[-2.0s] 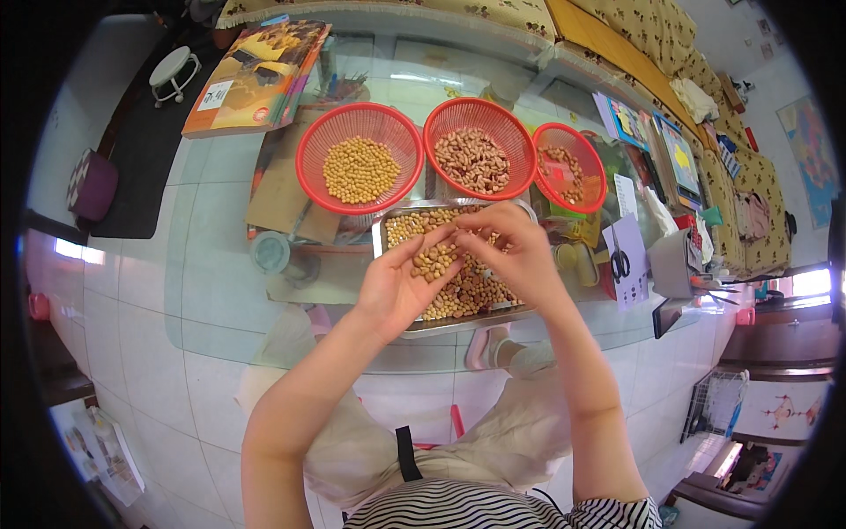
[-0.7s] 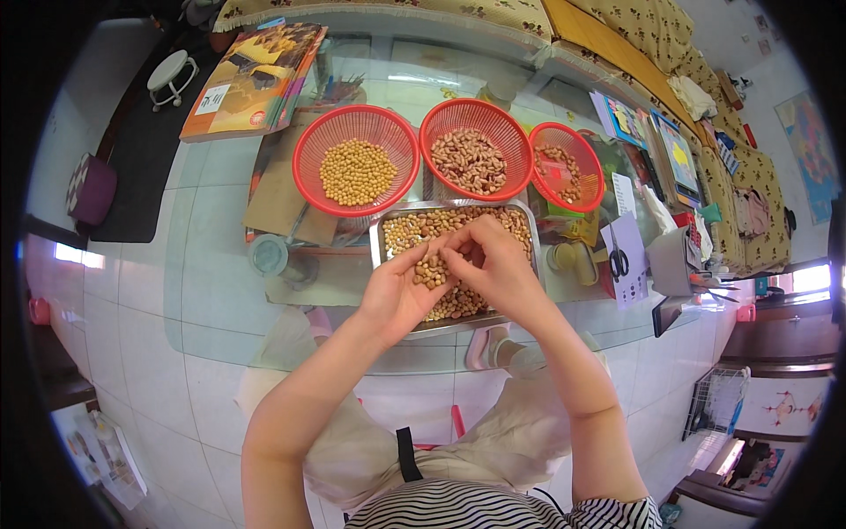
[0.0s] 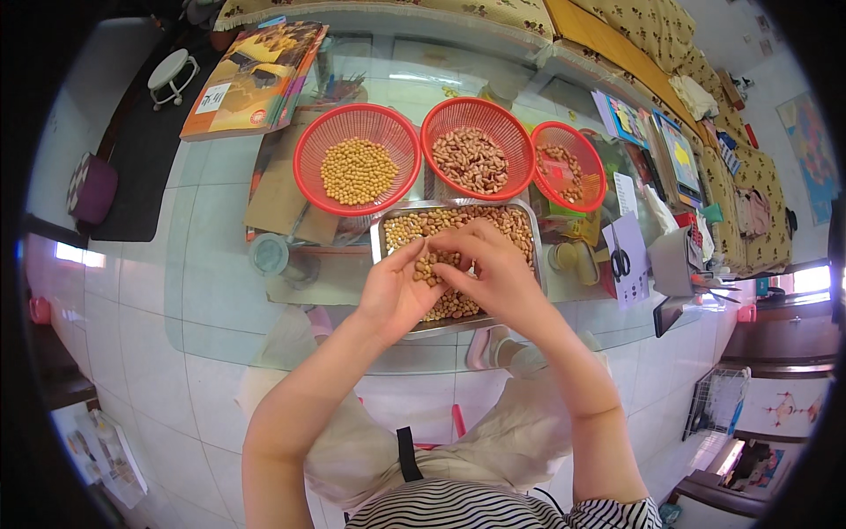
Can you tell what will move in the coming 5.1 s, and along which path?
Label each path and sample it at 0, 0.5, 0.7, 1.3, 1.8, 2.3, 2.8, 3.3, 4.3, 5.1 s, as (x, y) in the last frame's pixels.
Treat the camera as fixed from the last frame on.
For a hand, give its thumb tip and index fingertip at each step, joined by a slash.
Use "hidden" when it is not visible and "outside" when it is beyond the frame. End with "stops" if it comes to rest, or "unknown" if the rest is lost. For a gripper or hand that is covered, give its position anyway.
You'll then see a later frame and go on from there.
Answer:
left hand: (415, 241)/(445, 233) (416, 238)/(449, 230) (417, 237)/(451, 230) (412, 235)/(443, 224) (408, 236)/(439, 224) (408, 237)/(439, 227) (406, 232)/(436, 220) (409, 236)/(437, 224) (399, 229)/(426, 217) (411, 238)/(442, 228)
right hand: (446, 267)/(442, 242) (531, 190)/(531, 181) (578, 176)/(579, 167) (451, 278)/(447, 248) (456, 250)/(456, 237) (463, 235)/(464, 235) (454, 254)/(454, 242) (454, 254)/(453, 238) (442, 254)/(435, 232) (461, 236)/(465, 234)

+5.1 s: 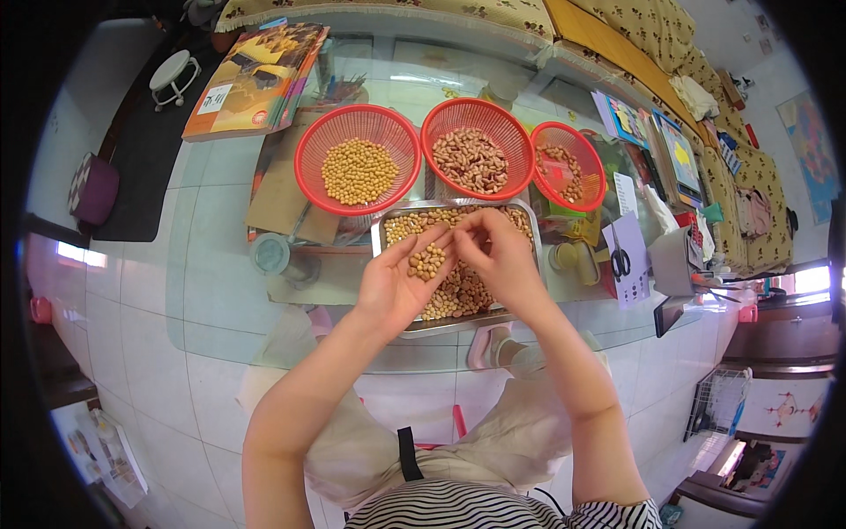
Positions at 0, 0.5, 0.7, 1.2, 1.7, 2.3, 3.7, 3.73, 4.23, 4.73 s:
handful of soybeans: (426, 262) (423, 259) (419, 263) (419, 260) (421, 257) (420, 264) (423, 270) (422, 270) (411, 266) (406, 266)
right hand: (459, 236)/(463, 233) (467, 239)/(463, 214) (442, 271)/(433, 250) (443, 258)/(445, 244) (480, 215)/(481, 184) (436, 262)/(439, 243) (465, 226)/(439, 221) (466, 226)/(440, 221) (476, 219)/(448, 214) (466, 230)/(447, 209)

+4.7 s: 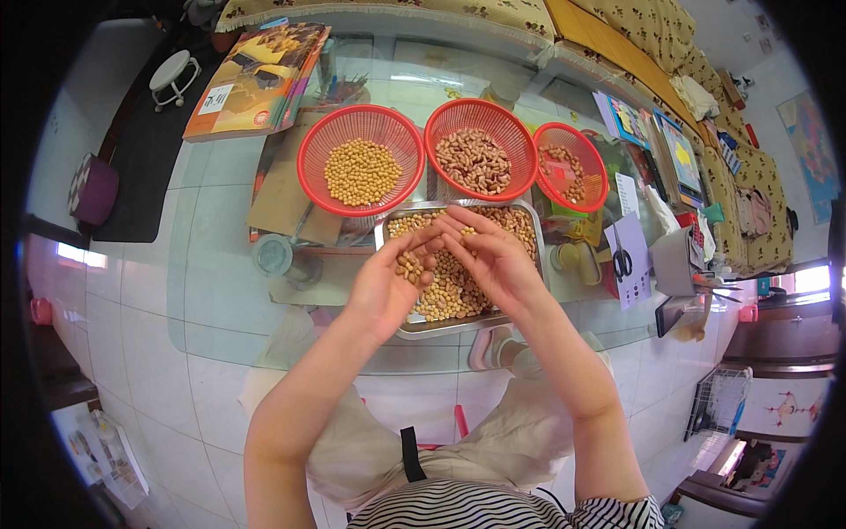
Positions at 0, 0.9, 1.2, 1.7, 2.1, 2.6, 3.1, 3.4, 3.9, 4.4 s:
handful of soybeans: (410, 267) (424, 273) (421, 271) (409, 263) (393, 256) (389, 254) (397, 254) (413, 261) (420, 270) (423, 269)
left hand: (402, 236)/(431, 230) (413, 245)/(435, 237) (424, 246)/(440, 233) (413, 242)/(423, 223) (391, 233)/(404, 220) (380, 228)/(397, 217) (384, 229)/(410, 214) (398, 236)/(425, 221) (409, 241)/(435, 230) (409, 241)/(437, 229)
right hand: (470, 231)/(451, 210) (459, 239)/(441, 217) (469, 224)/(445, 213) (405, 157)/(388, 157) (398, 141)/(382, 146) (400, 154)/(389, 143) (428, 192)/(415, 172) (435, 262)/(425, 242) (442, 267)/(442, 254) (448, 262)/(446, 249)

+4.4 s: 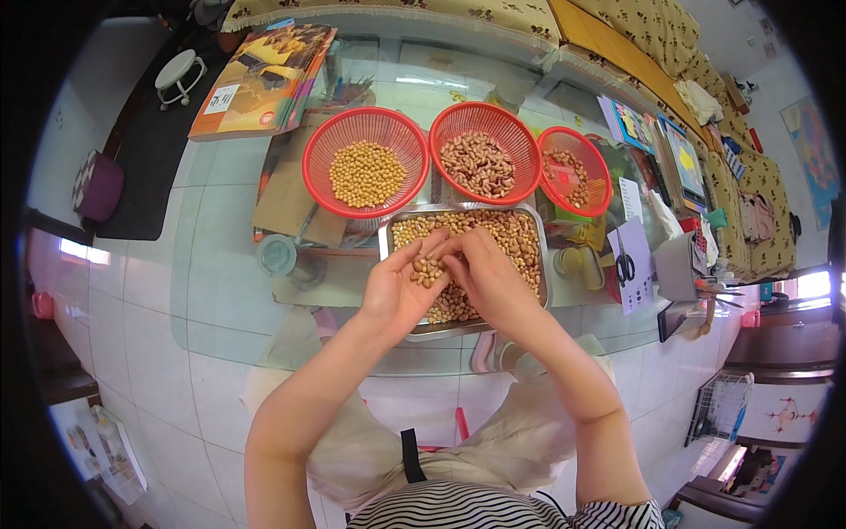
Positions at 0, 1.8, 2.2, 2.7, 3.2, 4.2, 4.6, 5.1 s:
left hand: (412, 244)/(440, 231) (414, 240)/(445, 231) (416, 240)/(446, 227) (412, 239)/(442, 228) (413, 238)/(447, 227) (426, 243)/(455, 237) (437, 270)/(455, 232) (440, 267)/(454, 230)
right hand: (451, 265)/(449, 251) (470, 243)/(465, 212) (442, 279)/(437, 258) (450, 257)/(448, 242) (531, 179)/(526, 176) (459, 243)/(460, 236) (492, 218)/(481, 229) (474, 236)/(454, 240)

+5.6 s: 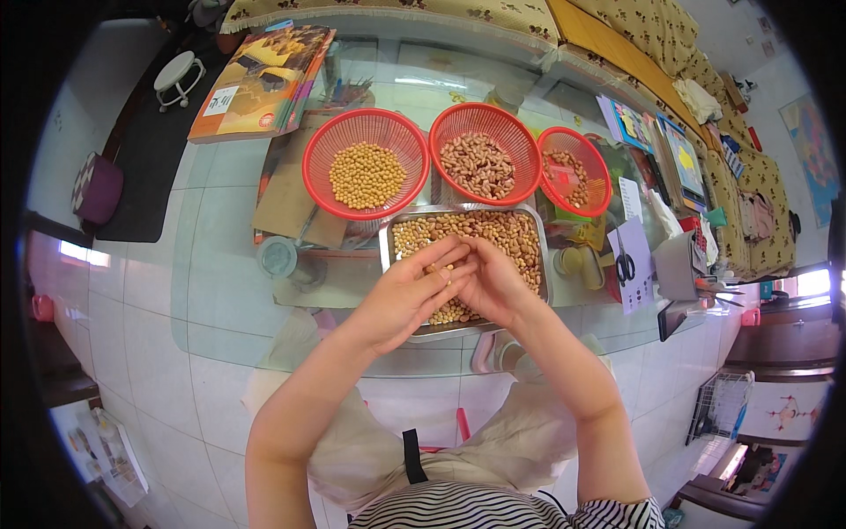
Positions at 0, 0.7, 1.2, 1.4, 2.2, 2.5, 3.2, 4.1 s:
handful of soybeans: (443, 271) (439, 273) (402, 265) (401, 262) (394, 254) (397, 254) hidden (434, 268)
left hand: (449, 271)/(457, 241) (443, 264)/(450, 235) (398, 250)/(408, 225) (402, 250)/(408, 224) (382, 227)/(403, 219) (381, 224)/(408, 216) (392, 228)/(429, 220) (392, 220)/(454, 226)
right hand: (467, 238)/(445, 241) (470, 232)/(449, 239) (465, 235)/(441, 227) (467, 223)/(445, 221) (412, 156)/(399, 155) (419, 149)/(405, 150) (411, 253)/(410, 236) (457, 267)/(452, 248)

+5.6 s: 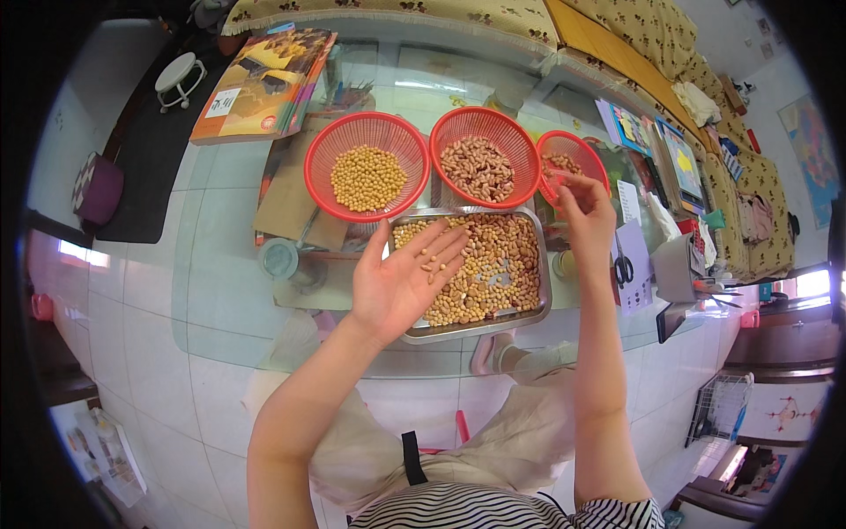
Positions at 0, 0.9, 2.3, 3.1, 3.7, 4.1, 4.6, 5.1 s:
handful of soybeans: (432, 263) (428, 266) (411, 253) hidden hidden hidden hidden hidden
left hand: (383, 219)/(448, 223) (381, 221)/(444, 220) (372, 209)/(422, 199) (387, 221)/(441, 214) (429, 252)/(428, 228) (431, 262)/(422, 229) (435, 279)/(443, 251) (433, 320)/(431, 272)
right hand: (562, 189)/(566, 178) (448, 272)/(450, 260) (412, 204)/(412, 186) (443, 269)/(447, 258) (510, 232)/(510, 217) (488, 249)/(481, 227) (490, 273)/(478, 257) (479, 314)/(484, 275)

